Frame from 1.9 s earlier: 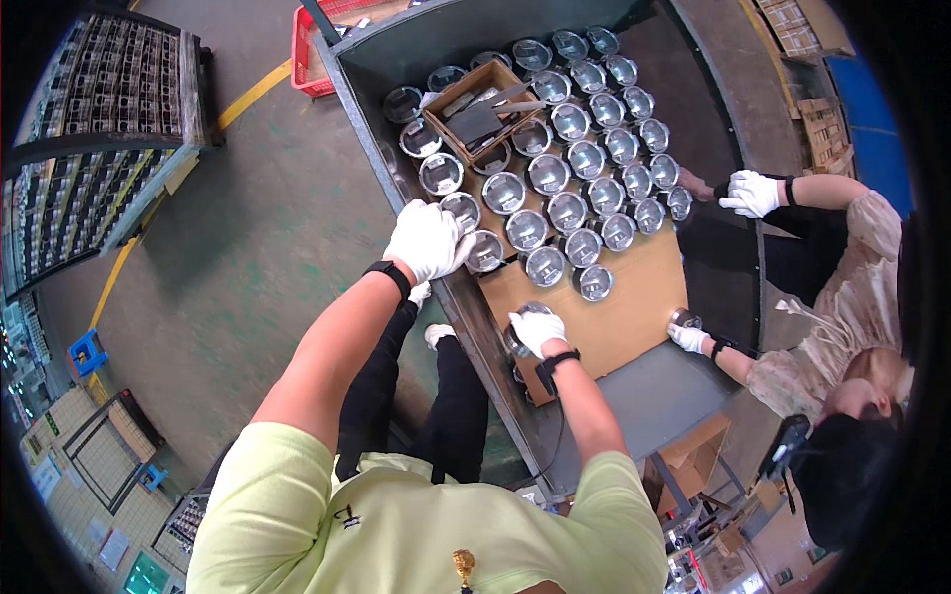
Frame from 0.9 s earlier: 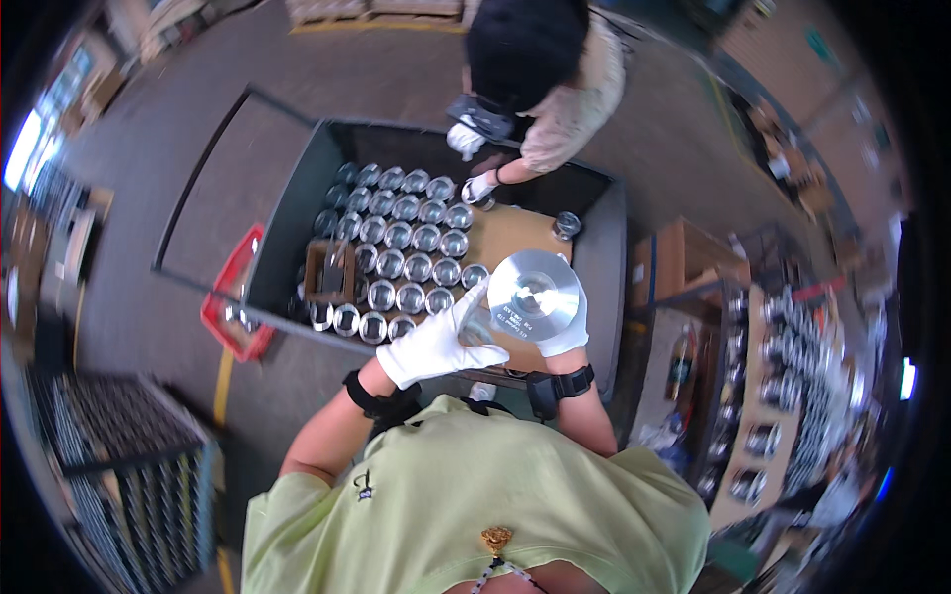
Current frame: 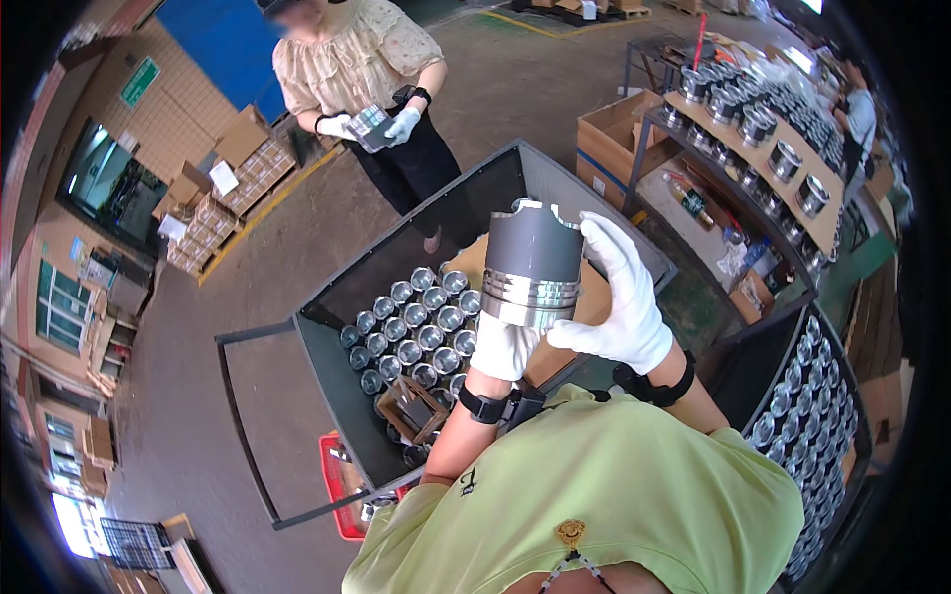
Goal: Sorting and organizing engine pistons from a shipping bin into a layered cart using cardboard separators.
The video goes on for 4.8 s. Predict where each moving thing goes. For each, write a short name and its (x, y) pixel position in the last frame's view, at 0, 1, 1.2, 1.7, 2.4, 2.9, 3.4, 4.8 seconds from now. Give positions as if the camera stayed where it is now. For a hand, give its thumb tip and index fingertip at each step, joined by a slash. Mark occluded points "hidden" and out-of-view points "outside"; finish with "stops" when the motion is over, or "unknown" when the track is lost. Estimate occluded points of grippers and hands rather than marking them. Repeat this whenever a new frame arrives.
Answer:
silver piston with dark skirt: (532, 267) (606, 252) (607, 255) (497, 319) (370, 384) (376, 353) (362, 430) (444, 532)
left hand: (515, 282)/(533, 258) (608, 321)/(586, 254) (622, 328)/(564, 244) (542, 377)/(422, 318) (331, 402)/(328, 379) (291, 394)/(283, 370) (398, 490)/(307, 424) (430, 548)/(431, 541)
right hand: (560, 322)/(592, 225) (620, 253)/(604, 223) (612, 268)/(598, 245) (526, 340)/(507, 310) (404, 396)/(397, 401) (407, 344)/(391, 353) (390, 397)/(366, 379) (425, 428)/(426, 430)

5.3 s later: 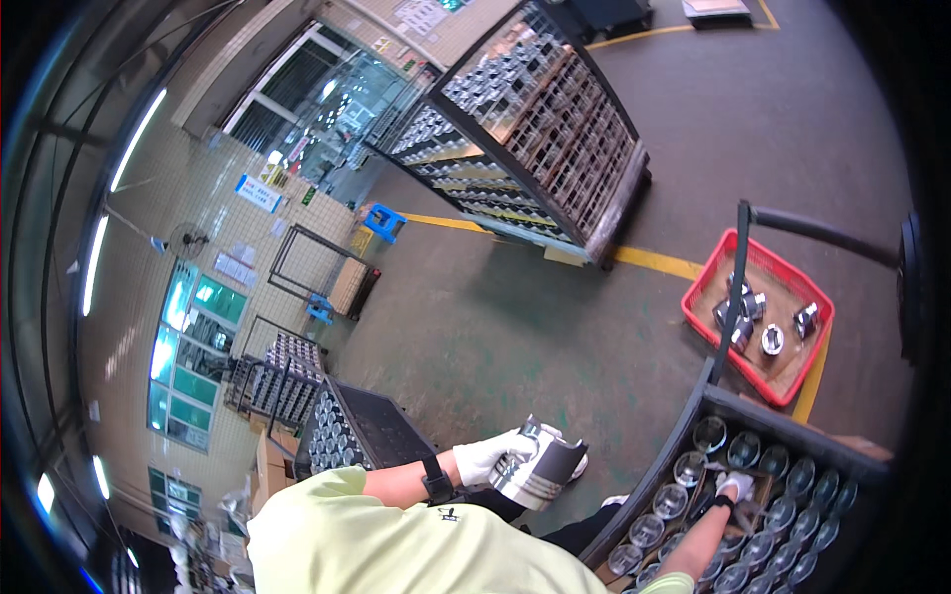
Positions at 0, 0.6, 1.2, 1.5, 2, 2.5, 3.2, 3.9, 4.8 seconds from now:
silver piston with dark skirt: (538, 463) (542, 463) (499, 453) (402, 387) (367, 367) (370, 357) (394, 365) (430, 386) (326, 447)
small flat gray tool: hidden hidden (732, 485) (651, 506) (370, 426) (394, 418) (621, 483) hidden hidden
left hand: (535, 445)/(558, 437) (530, 448)/(550, 438) (527, 412)/(563, 416) (447, 338)/(504, 368) (416, 325)/(435, 364) (417, 333)/(432, 361) (441, 349)/(483, 323) (476, 366)/(498, 358) (384, 455)/(422, 399)
right hand: (739, 464)/(739, 462) (713, 460)/(713, 460) (751, 483)/(762, 479) (645, 529)/(655, 528) (385, 451)/(354, 433) (406, 447)/(377, 430) (609, 505)/(631, 503) (657, 496)/(669, 484) (416, 504)/(432, 502)

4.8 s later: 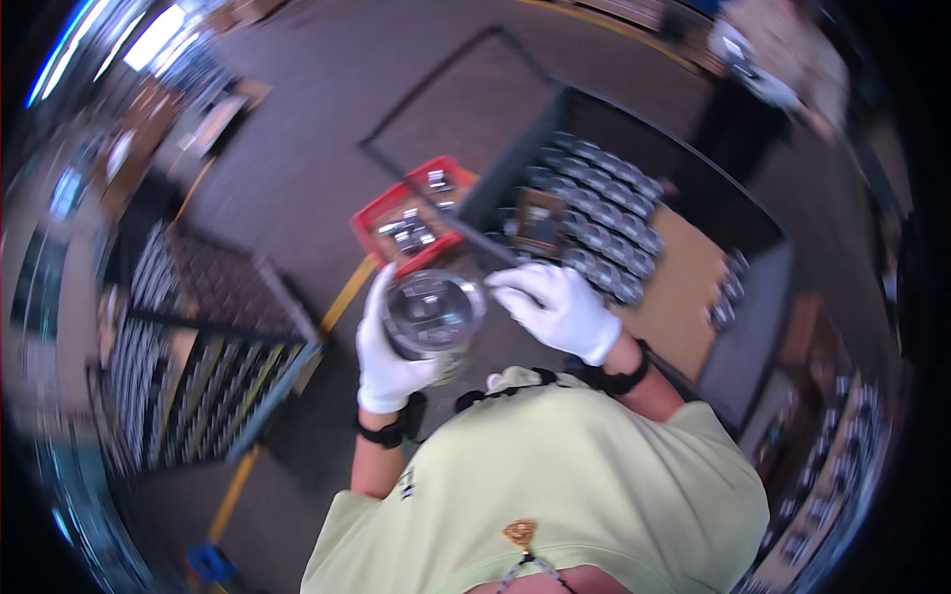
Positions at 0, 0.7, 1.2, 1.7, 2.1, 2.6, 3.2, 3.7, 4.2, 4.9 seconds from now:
silver piston with dark skirt: (432, 315) (684, 299) (692, 329) (704, 332) stops
silver piston with dark skirt: (627, 290) (627, 290) (627, 290) (627, 290) (622, 301) (684, 314) (654, 336) (619, 324) (679, 321) (719, 326)
left hand: (454, 343)/(396, 266) (600, 295)/(581, 275) (577, 336)/(567, 309) (576, 337)/(565, 311) (583, 334)/(574, 309) (589, 330)/(578, 308) (611, 362)/(643, 306) (579, 375)/(596, 285) (646, 318)/(683, 294) (709, 374)/(679, 253)
right hand: (505, 306)/(500, 288) (660, 314)/(662, 321) (685, 350)/(685, 344) (679, 352)/(682, 359) (620, 316)/(620, 320) (688, 296)/(683, 313) (694, 311)/(679, 305) (661, 266)/(646, 261) (766, 268)/(724, 256) (691, 353)/(744, 284)

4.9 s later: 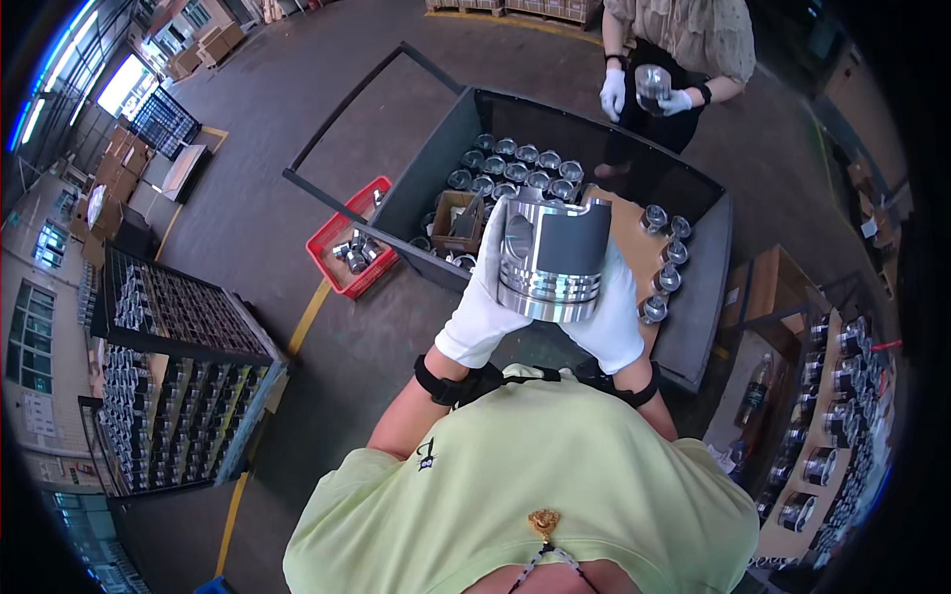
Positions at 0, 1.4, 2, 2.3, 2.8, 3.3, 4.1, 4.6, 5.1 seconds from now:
silver piston with dark skirt: (551, 258) (582, 252) (597, 249) (596, 244) (569, 237) (564, 245) (505, 281) (384, 248) (335, 226)
left hand: (558, 312)/(502, 200) (583, 256)/(565, 202) (526, 221)/(537, 191) (503, 231)/(538, 204) (503, 241)/(521, 191) (504, 240)/(533, 204) (499, 380)/(468, 203) (355, 224)/(373, 207) (328, 200)/(333, 207)
right hand: (540, 296)/(587, 215) (591, 269)/(609, 238) (602, 257)/(566, 237) (608, 250)/(563, 250) (582, 266)/(576, 247) (574, 275)/(577, 248) (574, 247)/(547, 234) (436, 283)/(441, 261) (362, 276)/(385, 183)

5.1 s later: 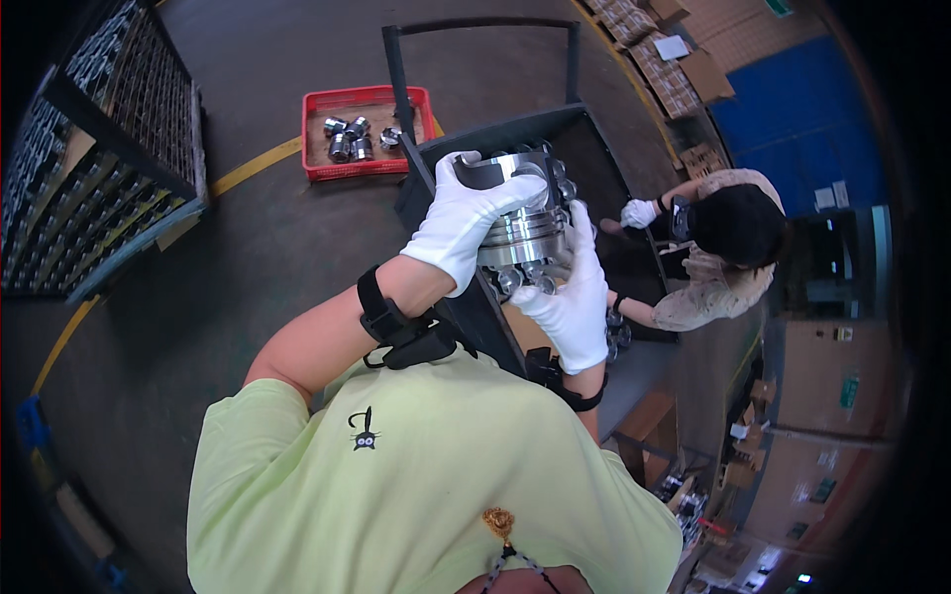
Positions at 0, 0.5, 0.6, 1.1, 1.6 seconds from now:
silver piston with dark skirt: (513, 209) (457, 182) (435, 195) (423, 205) (387, 227)
left hand: (541, 184)/(489, 158) (468, 163)/(434, 161) (441, 179)/(419, 176) (424, 184)/(415, 189) (384, 205)/(379, 206)
right hand: (507, 294)/(577, 207) (497, 219)/(498, 193) (484, 242)/(481, 231) (493, 213)/(488, 211) (472, 220)/(483, 216)

